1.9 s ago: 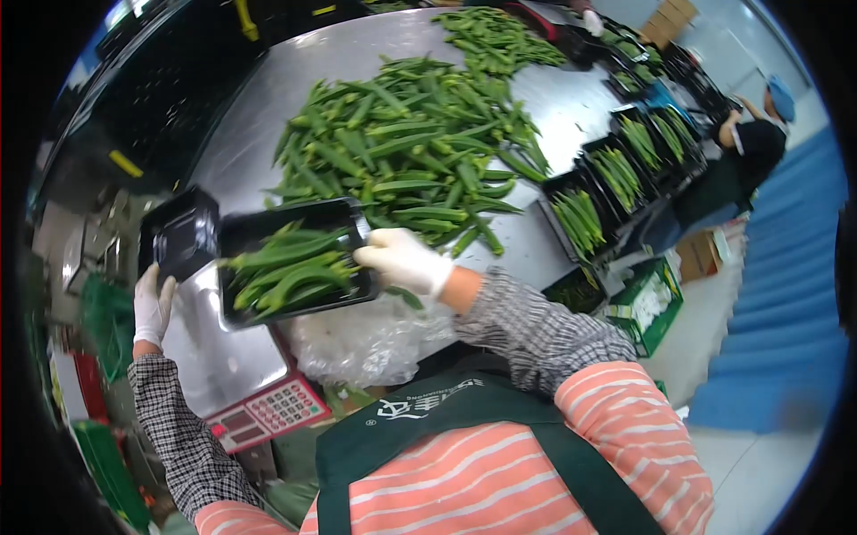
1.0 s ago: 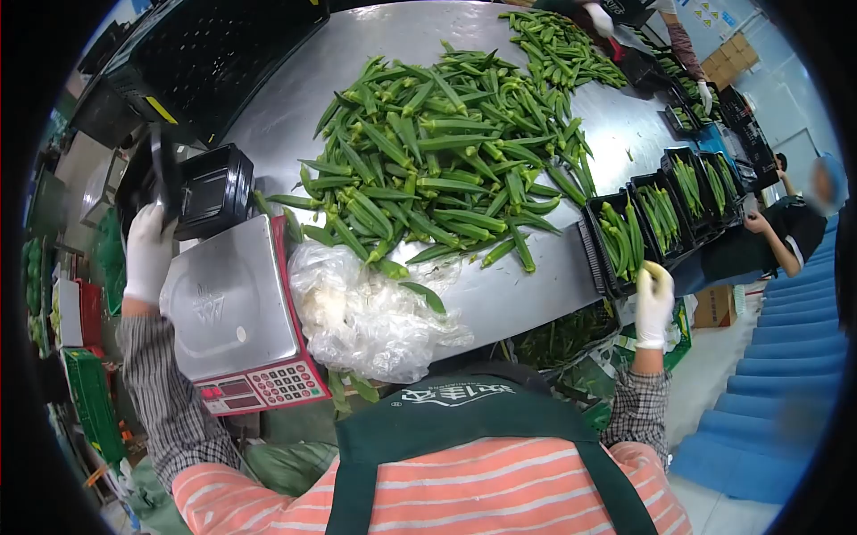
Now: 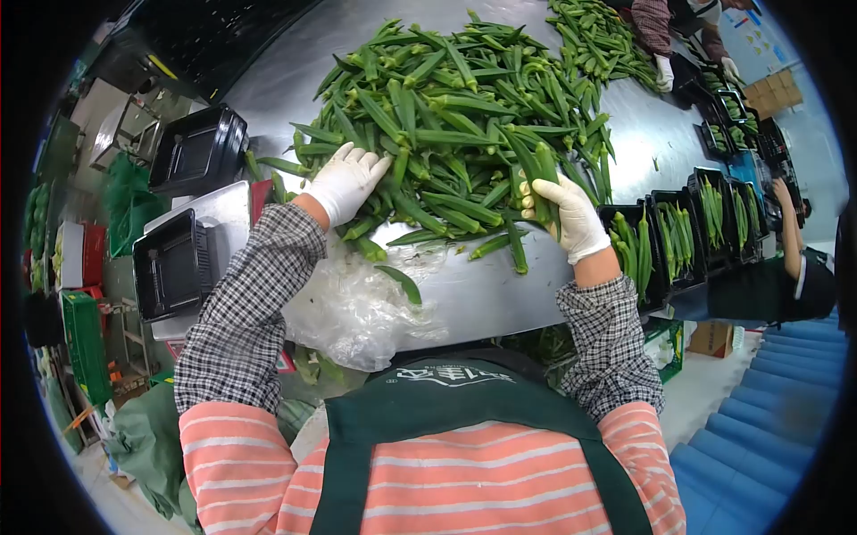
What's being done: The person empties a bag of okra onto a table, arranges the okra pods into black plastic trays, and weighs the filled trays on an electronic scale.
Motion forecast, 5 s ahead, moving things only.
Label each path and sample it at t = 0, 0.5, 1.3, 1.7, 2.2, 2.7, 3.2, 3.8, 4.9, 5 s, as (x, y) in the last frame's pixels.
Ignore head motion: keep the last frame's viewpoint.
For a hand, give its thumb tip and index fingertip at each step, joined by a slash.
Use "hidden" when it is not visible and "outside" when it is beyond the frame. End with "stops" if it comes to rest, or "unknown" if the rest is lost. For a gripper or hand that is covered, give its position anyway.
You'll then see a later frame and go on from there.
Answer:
bunch of okra pods: (534, 171) (440, 219) (509, 197) (460, 196) (427, 205) (174, 262) stops
bunch of okra pods: hidden (366, 166) (354, 143) (388, 210) (361, 227) (155, 289) (172, 289) stops
bunch of okra pods: hidden hidden hidden hidden hidden hidden hidden (509, 189) (461, 103) (459, 100)
left hand: (356, 190)/(382, 162) (357, 200)/(375, 174) (331, 125)/(353, 97) (364, 198)/(402, 162) (323, 214)/(356, 175) (130, 279)/(139, 266) (204, 225)/(206, 201) (386, 160)/(373, 151) (410, 118)/(392, 110) (416, 120)/(393, 109)
right hand: (535, 182)/(526, 175) (458, 235)/(457, 198) (538, 198)/(495, 170) (477, 190)/(444, 179) (430, 196)/(396, 181) (132, 277)/(144, 268) (394, 188)/(393, 180) (487, 211)/(494, 202) (484, 118)/(489, 97) (480, 116)/(485, 95)

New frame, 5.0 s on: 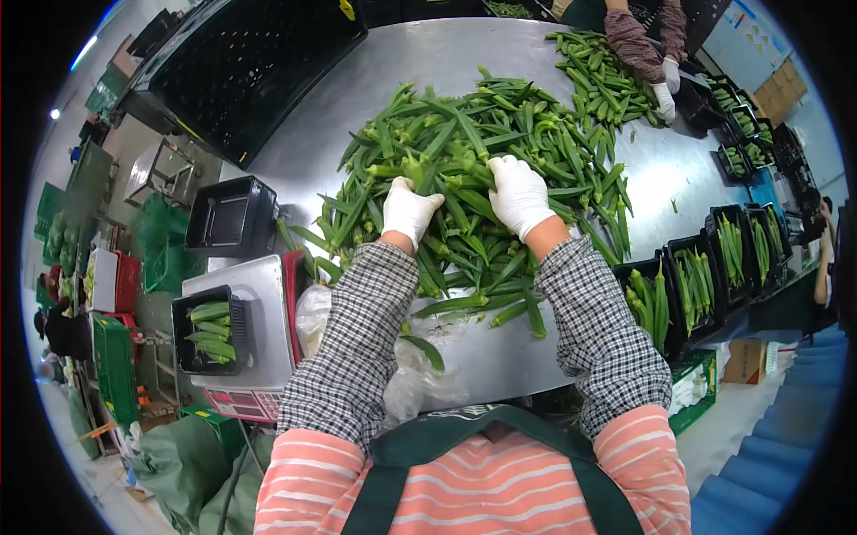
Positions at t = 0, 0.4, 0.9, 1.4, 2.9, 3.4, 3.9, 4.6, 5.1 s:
black plastic tray: (209, 330) (209, 330) (209, 330) (209, 330) (284, 284) (657, 306) (649, 314) stops
black plastic tray: (230, 215) (230, 215) (230, 215) (230, 215) (230, 215) (230, 215) (235, 210) (217, 314) (219, 324)
bunch of okra pods: (471, 175) (511, 189) (359, 254) (195, 325) hidden hidden hidden hidden hidden
bunch of okra pods: (412, 170) (401, 214) (275, 291) (196, 371) hidden hidden hidden hidden hidden
pair of okra pods: hidden hidden hidden hidden (166, 312) (249, 205) (243, 192) (207, 314) (223, 329)
bunch of okra pods: hidden hidden hidden hidden (348, 274) (662, 388) (665, 399) (562, 334) (539, 314)
left hand: (432, 196)/(411, 185) (404, 221)/(415, 204) (278, 310)/(289, 268) (194, 363)/(195, 348) (181, 304)/(183, 306) (245, 217)/(249, 200) (242, 219)/(238, 210) (220, 327)/(209, 327) (215, 296)/(209, 263)
right hand: (492, 190)/(496, 168) (505, 184)/(493, 174) (352, 246)/(335, 245) (194, 327)/(199, 311) (333, 303)/(338, 289) (666, 363)/(668, 362) (677, 374)/(672, 375) (547, 346)/(557, 343) (539, 333)/(548, 325)

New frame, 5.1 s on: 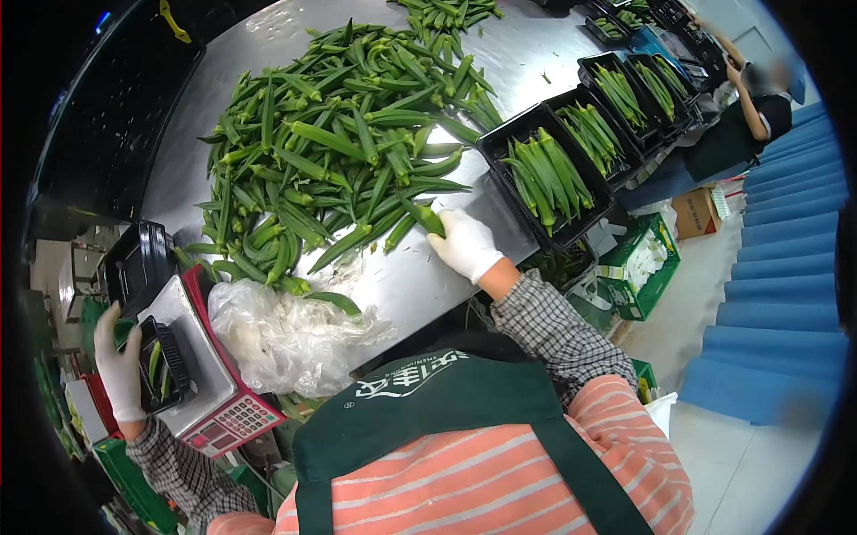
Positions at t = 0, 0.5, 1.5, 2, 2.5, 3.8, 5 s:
bunch of okra pods: (426, 218) (473, 224) (425, 174) (432, 185) (451, 187) (574, 210) (329, 238)
bunch of okra pods: hidden hidden (389, 204) (378, 192) (347, 185) (472, 237) (302, 275)
left hand: (134, 334)/(119, 306) (347, 239)/(344, 233) (417, 233)/(384, 182) (392, 221)/(386, 179) (361, 194)/(351, 169) (465, 228)/(482, 194) (267, 276)/(283, 228)
right hand: (434, 237)/(442, 226) (463, 222)/(457, 225) (438, 194)/(439, 176) (444, 207)/(449, 190) (441, 191)/(437, 186) (597, 228)/(543, 180) (323, 245)/(311, 228)

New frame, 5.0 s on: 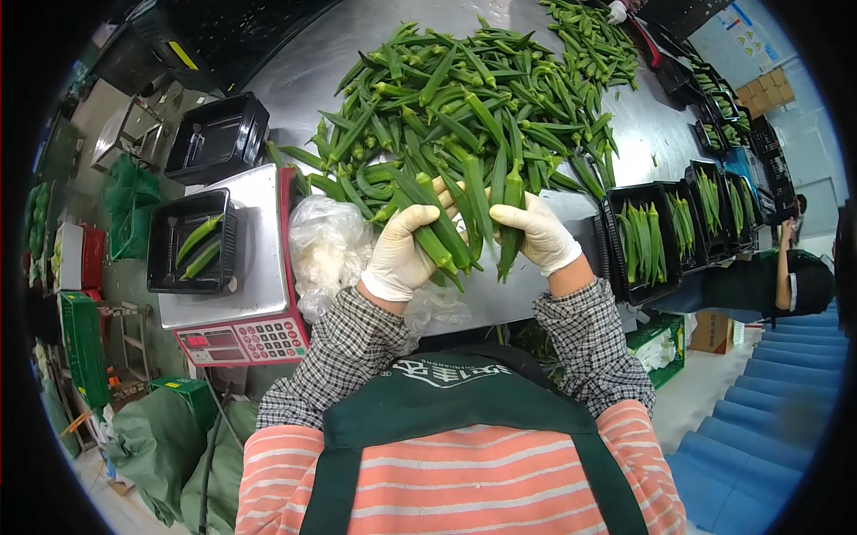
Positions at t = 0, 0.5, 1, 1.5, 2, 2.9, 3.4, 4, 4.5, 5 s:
bunch of okra pods: (495, 207) (499, 199) (464, 207) (237, 180) hidden hidden hidden hidden hidden hidden
bunch of okra pods: (435, 227) (430, 225) (167, 214) (202, 245) stops
bunch of okra pods: hidden hidden hidden hidden hidden hidden hidden (403, 161) (420, 176) (405, 171)
left hand: (436, 209)/(456, 176) (426, 208)/(421, 180) (176, 230)/(160, 199) (144, 267)/(134, 251) (135, 295)/(131, 278) (187, 251)/(181, 223) (354, 135)/(347, 133) (405, 167)/(394, 156) (432, 195)/(403, 171) (413, 190)/(395, 171)
right hand: (494, 210)/(476, 191) (491, 199)/(483, 190) (452, 195)/(448, 192) (236, 214)/(246, 203) (137, 207)/(152, 197) (447, 125)/(447, 122) (416, 145)/(420, 122) (485, 103)/(476, 95) (547, 151)/(520, 144) (474, 177)/(480, 162)

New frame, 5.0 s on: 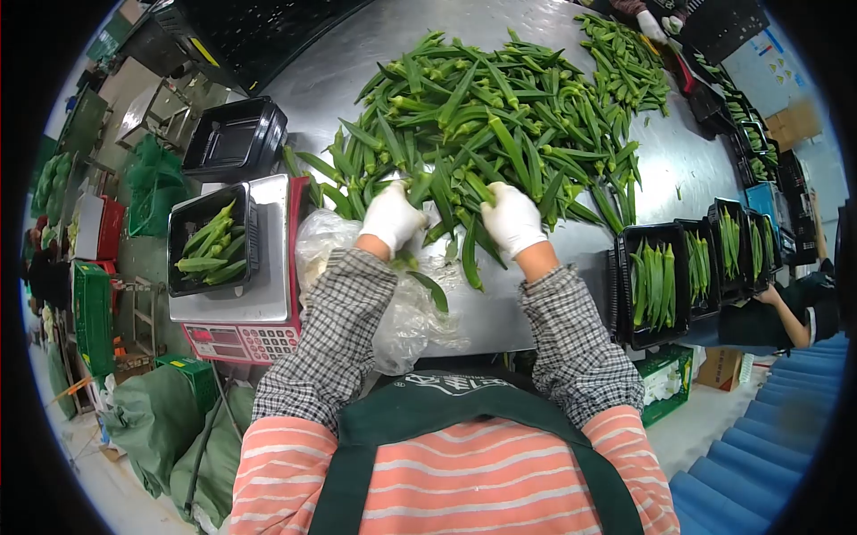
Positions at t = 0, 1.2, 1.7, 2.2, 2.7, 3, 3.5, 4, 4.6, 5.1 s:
black plastic tray: (213, 239) (213, 239) (213, 239) (213, 239) (213, 239) (213, 239) (213, 239) (213, 239) (212, 244) (405, 188)
bunch of okra pods: (418, 190) (163, 211) (210, 250) (210, 250) (210, 250) (210, 250) (210, 250) (210, 250) hidden hidden
left hand: (423, 213)/(407, 191) (174, 236)/(160, 206) (126, 252)/(117, 214) (152, 272)/(146, 248) (146, 270)/(142, 248) (142, 252)/(139, 232) (152, 266)/(153, 250) (138, 256)/(137, 238) (153, 232)/(155, 212) (206, 168)/(207, 146)
right hand: (486, 203)/(495, 188) (307, 257)/(305, 223) (337, 232)/(339, 217) (235, 213)/(228, 200) (323, 141)/(328, 122) (412, 122)/(417, 105) (219, 235)/(232, 220) (354, 125)/(360, 130) (241, 248)/(268, 241) (475, 234)/(474, 236)

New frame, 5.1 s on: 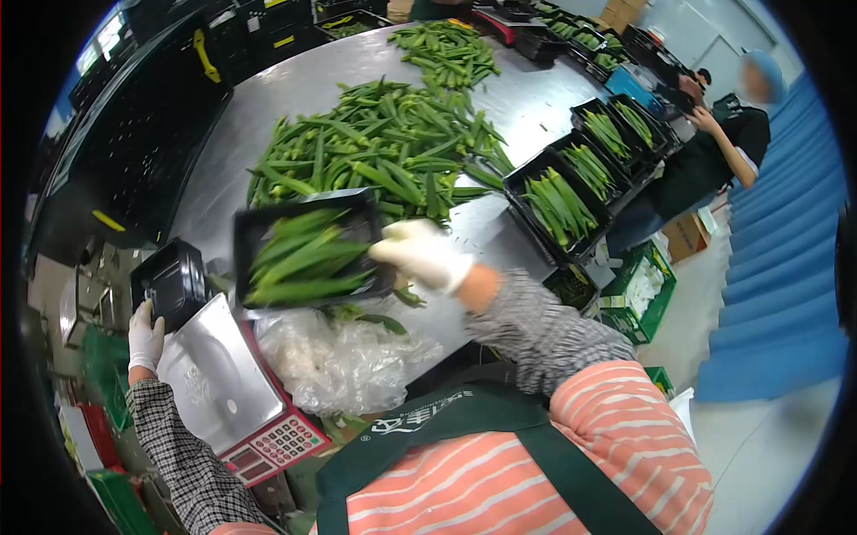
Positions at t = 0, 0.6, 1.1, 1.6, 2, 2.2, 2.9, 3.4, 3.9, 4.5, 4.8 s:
black plastic tray: (312, 250) (594, 158) stops
black plastic tray: (167, 282) (167, 282) (168, 280) (155, 275) (186, 373) (193, 381) stops
left hand: (155, 321)/(148, 302) (162, 304)/(152, 285) (180, 274)/(166, 266) (175, 276)/(158, 282) (222, 371)/(205, 366) (336, 303)/(311, 274) (368, 185)/(371, 186) (329, 210)/(325, 207) (307, 205)/(312, 184) (340, 168)/(327, 160) (348, 177)/(333, 157)
right hand: (377, 250)/(381, 255) (623, 181)/(622, 187) (646, 164)/(638, 174) (459, 203)/(462, 195) (428, 174)/(431, 175) (413, 187)/(413, 192) (410, 192)/(410, 180) (425, 162)/(416, 148) (434, 171)/(426, 155) (382, 159)/(380, 161) (350, 164)/(357, 157)

